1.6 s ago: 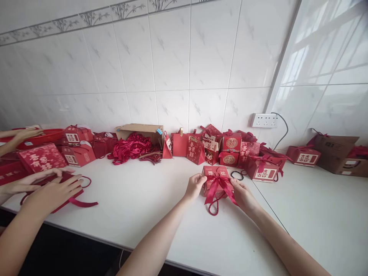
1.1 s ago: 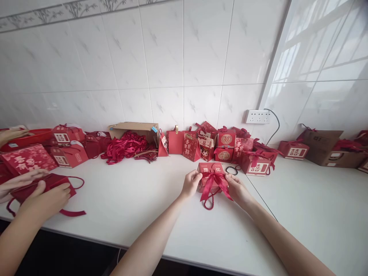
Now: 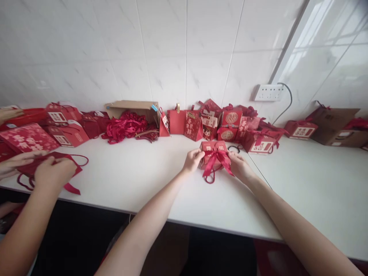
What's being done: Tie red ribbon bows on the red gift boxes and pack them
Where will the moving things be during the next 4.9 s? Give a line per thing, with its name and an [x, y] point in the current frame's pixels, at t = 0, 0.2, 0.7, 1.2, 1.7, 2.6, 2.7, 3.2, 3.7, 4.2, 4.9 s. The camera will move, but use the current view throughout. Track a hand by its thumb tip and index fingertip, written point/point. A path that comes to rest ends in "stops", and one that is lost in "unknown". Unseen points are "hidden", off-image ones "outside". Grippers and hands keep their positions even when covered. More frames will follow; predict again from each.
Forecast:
red gift box with ribbon bow and gold characters: [214, 156] [214, 156] [214, 155] [213, 157] [213, 156] [211, 155] [210, 155] [211, 155] [211, 155] [211, 154] [204, 163]
left hand: [206, 152]/[200, 159] [207, 151]/[200, 158] [205, 152]/[200, 159] [203, 154]/[199, 160] [203, 154]/[199, 160] [199, 153]/[194, 159] [199, 154]/[194, 159] [195, 149]/[195, 157] [202, 150]/[196, 156] [201, 151]/[196, 156] [191, 141]/[192, 151]
right hand: [229, 153]/[230, 158] [229, 153]/[232, 158] [230, 155]/[232, 161] [229, 156]/[231, 163] [229, 155]/[231, 163] [225, 154]/[229, 162] [226, 154]/[228, 162] [225, 154]/[228, 163] [226, 154]/[228, 162] [226, 153]/[229, 162] [220, 156]/[225, 165]

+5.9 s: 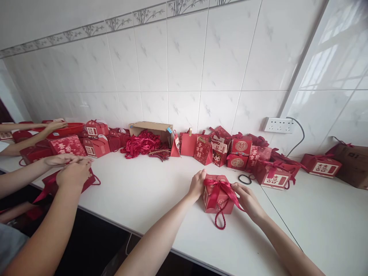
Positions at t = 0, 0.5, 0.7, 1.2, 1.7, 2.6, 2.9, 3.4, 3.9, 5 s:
red gift box with ribbon bow and gold characters: [219, 194] [219, 194] [219, 194] [219, 194] [219, 194] [221, 190] [225, 182] [226, 180] stops
right hand: [230, 183]/[234, 194] [230, 183]/[234, 193] [231, 183]/[233, 194] [231, 184]/[233, 194] [231, 184]/[233, 194] [233, 179]/[237, 190] [239, 178]/[242, 189] [240, 181]/[239, 188] [238, 178]/[242, 187] [230, 194]/[237, 167]

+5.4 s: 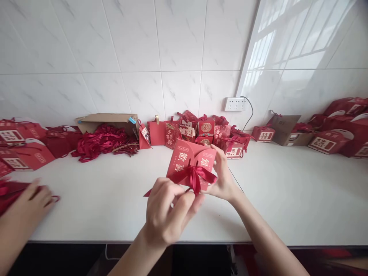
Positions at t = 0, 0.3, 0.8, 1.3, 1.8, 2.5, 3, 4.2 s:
red gift box with ribbon bow and gold characters: [192, 166] [200, 179] [226, 216] [234, 230] [228, 227] [227, 231] [227, 232] [229, 240]
left hand: [196, 193]/[194, 199] [206, 222]/[206, 232] outside unknown
right hand: [194, 189]/[211, 146] [201, 208]/[228, 153] [227, 246]/[276, 186] [234, 269]/[294, 201] [229, 273]/[291, 203] outside/[295, 207] outside/[289, 203] outside/[286, 203]

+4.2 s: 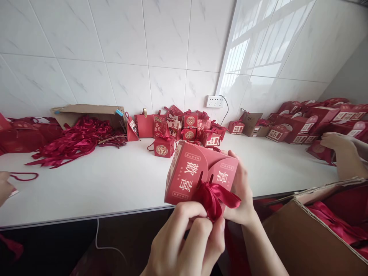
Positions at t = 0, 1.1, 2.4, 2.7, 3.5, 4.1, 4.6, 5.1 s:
red gift box with ribbon bow and gold characters: [201, 176] [204, 179] [213, 174] [232, 180] outside hidden hidden outside
left hand: [210, 215]/[211, 230] [209, 220]/[214, 240] [169, 161]/[166, 169] [206, 198]/[206, 183] [302, 221]/[296, 210] unknown
right hand: [203, 208]/[230, 152] [208, 211]/[234, 155] [226, 177]/[214, 166] [256, 180]/[229, 176] outside unknown

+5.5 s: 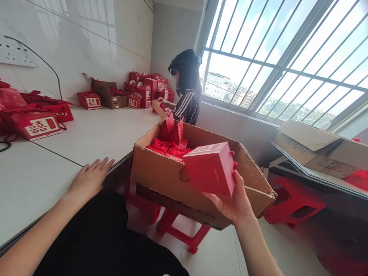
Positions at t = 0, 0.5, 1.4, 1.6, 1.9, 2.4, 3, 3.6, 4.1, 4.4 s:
red gift box with ribbon bow and gold characters: [210, 169] [215, 151] hidden hidden hidden hidden hidden hidden hidden hidden
left hand: [107, 174]/[115, 165] [92, 181]/[113, 164] [105, 180]/[118, 167] [110, 182]/[119, 168] [80, 177]/[85, 158] unknown
right hand: [237, 168]/[216, 167] [217, 155]/[223, 140] unknown

